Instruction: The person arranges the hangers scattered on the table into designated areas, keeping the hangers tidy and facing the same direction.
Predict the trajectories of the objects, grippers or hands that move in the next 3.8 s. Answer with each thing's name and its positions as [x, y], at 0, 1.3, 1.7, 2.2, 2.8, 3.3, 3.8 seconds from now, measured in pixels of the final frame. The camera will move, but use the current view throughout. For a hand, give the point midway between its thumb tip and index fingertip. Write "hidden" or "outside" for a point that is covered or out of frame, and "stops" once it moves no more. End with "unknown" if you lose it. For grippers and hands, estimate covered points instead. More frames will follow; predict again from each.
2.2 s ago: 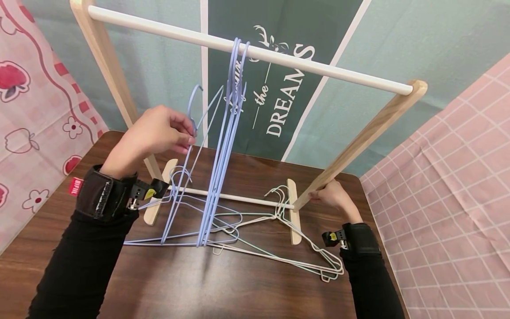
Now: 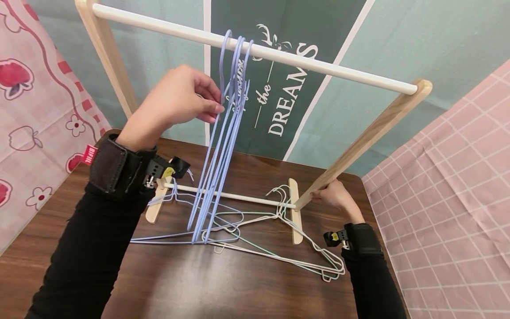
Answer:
left hand: [226, 105] [223, 110] [213, 117] [191, 150] [175, 185] [170, 197] [170, 203]

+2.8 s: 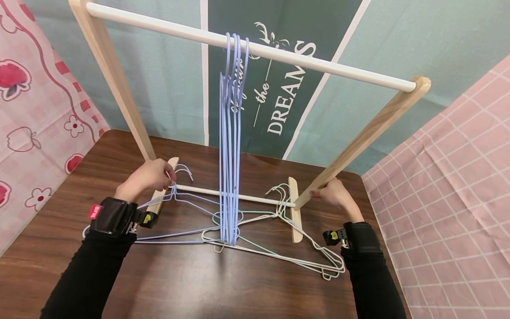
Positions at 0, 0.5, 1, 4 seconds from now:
left hand: [174, 185] [169, 197] [169, 202] unknown

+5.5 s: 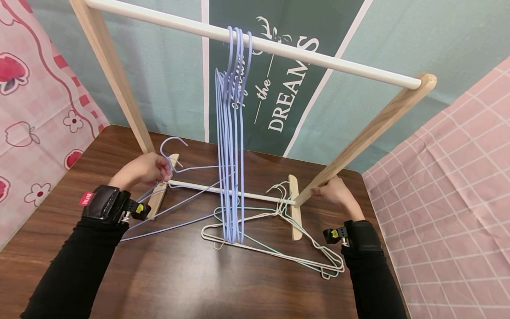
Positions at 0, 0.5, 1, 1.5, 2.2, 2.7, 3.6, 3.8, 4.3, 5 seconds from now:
light blue hanger: [172, 193] [175, 184] [177, 178] [180, 172] [179, 162] [179, 148] [193, 121] [197, 116] [207, 112] [215, 129]
left hand: [169, 180] [172, 174] [177, 167] [179, 160] [178, 153] [178, 139] [193, 106] [198, 101] [211, 93] [223, 96]

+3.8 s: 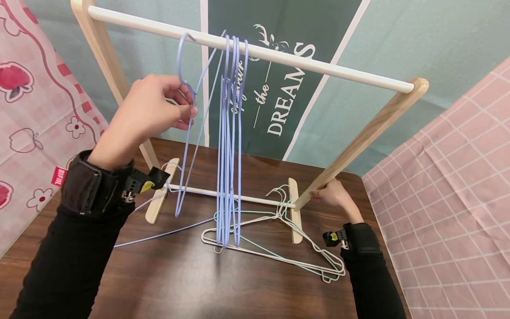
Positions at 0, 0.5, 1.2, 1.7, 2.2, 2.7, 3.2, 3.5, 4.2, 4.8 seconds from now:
light blue hanger: [196, 121] [206, 117] [213, 133] [216, 141] stops
left hand: [197, 106] [209, 99] [221, 101] [223, 105] [223, 105] [219, 106] [212, 110] [206, 120] [192, 155] [180, 183]

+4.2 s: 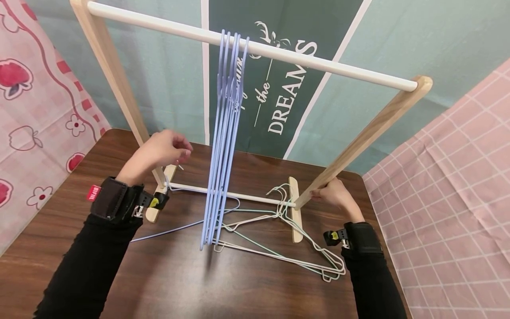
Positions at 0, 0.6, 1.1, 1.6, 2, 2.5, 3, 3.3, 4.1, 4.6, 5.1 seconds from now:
light blue hanger: [166, 216] [166, 216] [166, 216] [166, 215] [167, 214] [166, 216] [167, 217] [167, 218] [171, 215] [172, 214] [174, 209]
left hand: [193, 153] [180, 181] [171, 193] [168, 193] [168, 195] [167, 196] [166, 197] [166, 198] [171, 198] stops

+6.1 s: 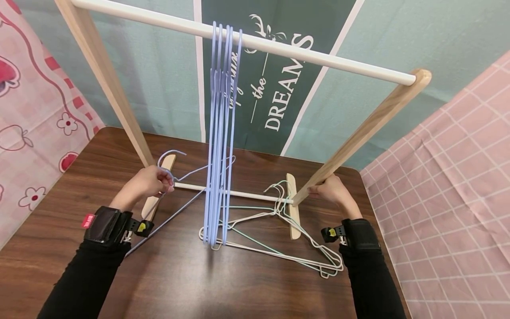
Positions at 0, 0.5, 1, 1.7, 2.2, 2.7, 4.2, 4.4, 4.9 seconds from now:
light blue hanger: [174, 198] [175, 192] [173, 184] [173, 176] [175, 170] [176, 160] [194, 132] [196, 128] [204, 121]
left hand: [174, 190] [173, 186] [168, 178] [168, 171] [172, 165] [174, 156] [196, 117] [199, 111] [205, 101]

